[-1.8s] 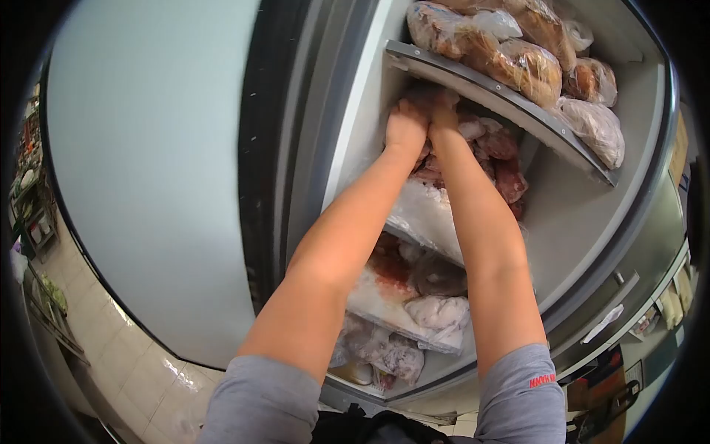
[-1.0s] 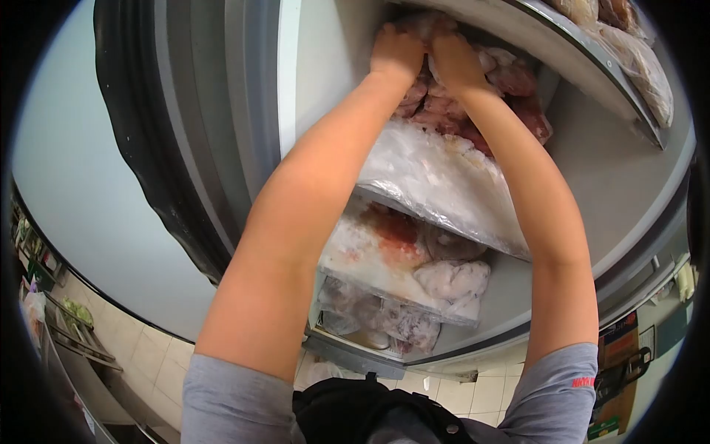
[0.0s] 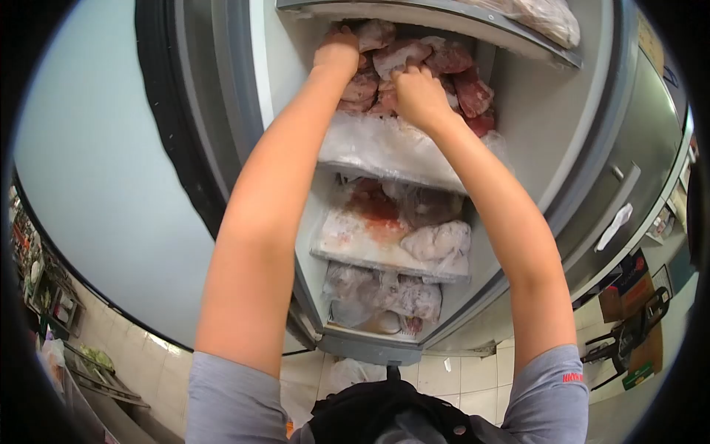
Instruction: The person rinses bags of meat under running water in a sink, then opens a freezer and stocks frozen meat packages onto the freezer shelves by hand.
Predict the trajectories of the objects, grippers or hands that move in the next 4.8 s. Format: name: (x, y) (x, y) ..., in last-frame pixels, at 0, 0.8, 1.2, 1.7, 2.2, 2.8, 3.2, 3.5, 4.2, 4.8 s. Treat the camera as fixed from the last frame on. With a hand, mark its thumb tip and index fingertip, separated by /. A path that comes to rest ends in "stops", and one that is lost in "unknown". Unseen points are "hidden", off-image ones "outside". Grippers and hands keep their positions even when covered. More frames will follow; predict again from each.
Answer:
left hand: (357, 53)/(347, 41) outside outside outside outside outside outside outside outside outside
right hand: (393, 106)/(399, 87) (447, 411)/(448, 411) (422, 390)/(424, 397) (396, 426)/(402, 429) (370, 421)/(372, 420) (373, 397)/(378, 401) (420, 411)/(421, 411) (436, 419)/(446, 425) (414, 423)/(421, 424) (455, 432)/(457, 433)

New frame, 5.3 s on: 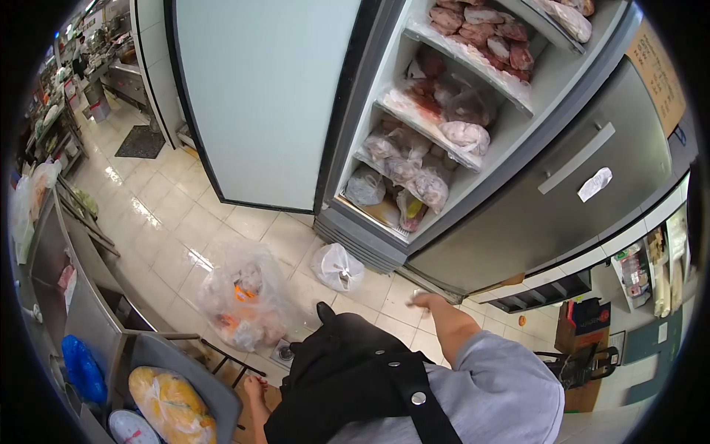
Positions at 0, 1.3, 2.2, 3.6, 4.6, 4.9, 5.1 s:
clear bag of dark meat: (467, 105) (473, 102) (465, 91) (463, 91) (473, 99) stops
left hand: (253, 375)/(259, 379) (281, 349)/(282, 350) (290, 333)/(293, 336) (301, 347)/(302, 348) (274, 365)/(274, 366) (271, 376)/(272, 380) (264, 373)/(265, 375)
right hand: (408, 301)/(407, 299) (445, 112)/(446, 108) (458, 88)/(457, 82) (460, 98)/(470, 84) (419, 321)/(419, 328) (399, 288)/(397, 295) (392, 283)/(391, 290)

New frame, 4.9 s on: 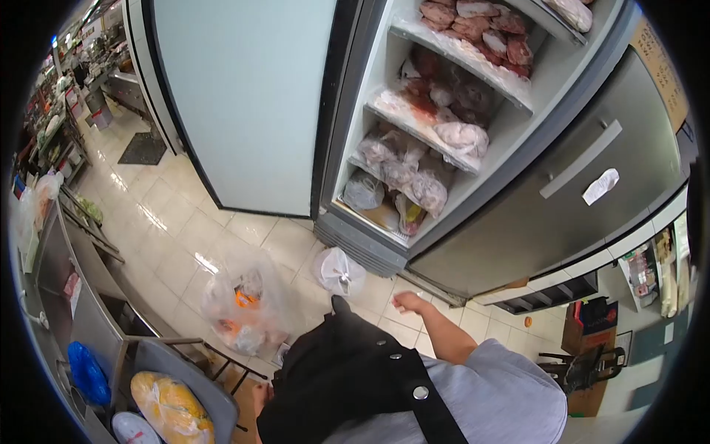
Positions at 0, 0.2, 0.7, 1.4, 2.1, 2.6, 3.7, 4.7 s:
knotted clear bag of grayish meat: (399, 172) (399, 172) (399, 172) (399, 172) (394, 172) (405, 173) (381, 135) (384, 135)
left hand: (268, 381)/(269, 386) (260, 378)/(261, 380) (286, 405)/(288, 407) (281, 354)/(282, 355) (303, 356)/(304, 357) (280, 358)/(282, 359) (309, 336)/(311, 338) (328, 307)/(329, 307)
right hand: (394, 296)/(392, 303) (387, 292)/(386, 298) (401, 308)/(402, 315) (407, 168)/(424, 165) (398, 163)/(408, 162) (408, 166)/(417, 171) (384, 144)/(386, 140) (467, 148)/(468, 141)

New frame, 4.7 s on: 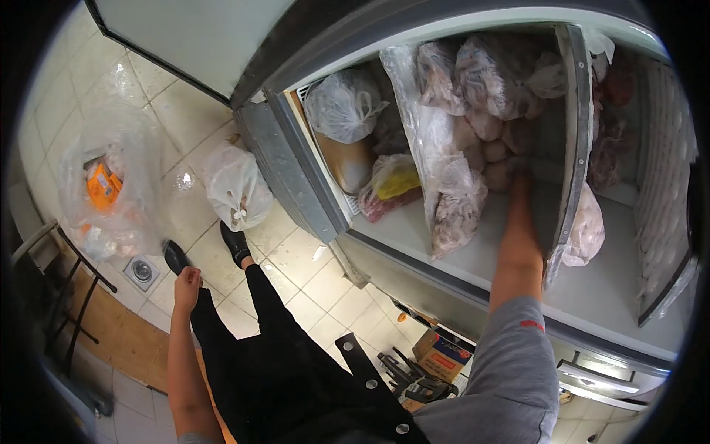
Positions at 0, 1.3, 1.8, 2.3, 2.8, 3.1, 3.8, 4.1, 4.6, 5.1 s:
bag of pale pink meat: hidden hidden hidden hidden hidden hidden hidden hidden (516, 163) (475, 173)
left hand: (196, 274)/(198, 274) (190, 269)/(190, 268) (154, 298)/(154, 298) (201, 267)/(200, 266) (167, 280)/(168, 278) (196, 273)/(197, 272) (186, 284)/(187, 283) (189, 289)/(190, 289) (160, 303)/(159, 303) (133, 320)/(133, 319)
right hand: (513, 167)/(519, 161) (520, 177)/(532, 173) (521, 175)/(532, 173) (524, 176)/(537, 172) (534, 143)/(544, 139) (536, 142)/(541, 139) (536, 144)/(539, 143) (535, 150)/(536, 151) (536, 177)/(530, 174) (523, 199)/(503, 202)

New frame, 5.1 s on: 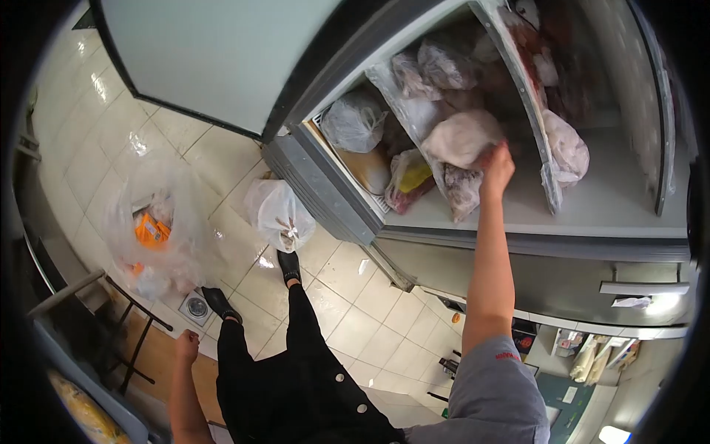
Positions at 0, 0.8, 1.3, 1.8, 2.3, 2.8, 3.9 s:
bag of pale pink meat: (461, 138) (444, 131) (444, 131) (444, 131) (444, 131) (444, 131) (451, 142)
left hand: (195, 337)/(195, 337) (243, 298)/(243, 299) (244, 307)/(244, 308) (218, 305)/(217, 305) (227, 291)/(226, 290) (197, 277)/(193, 275) (484, 135)/(481, 128)
right hand: (504, 143)/(491, 152) (500, 129)/(505, 130) (505, 138)/(508, 138) (508, 152)/(508, 151) (506, 150)/(511, 146) (350, 351)/(348, 347) (413, 283)/(406, 280)

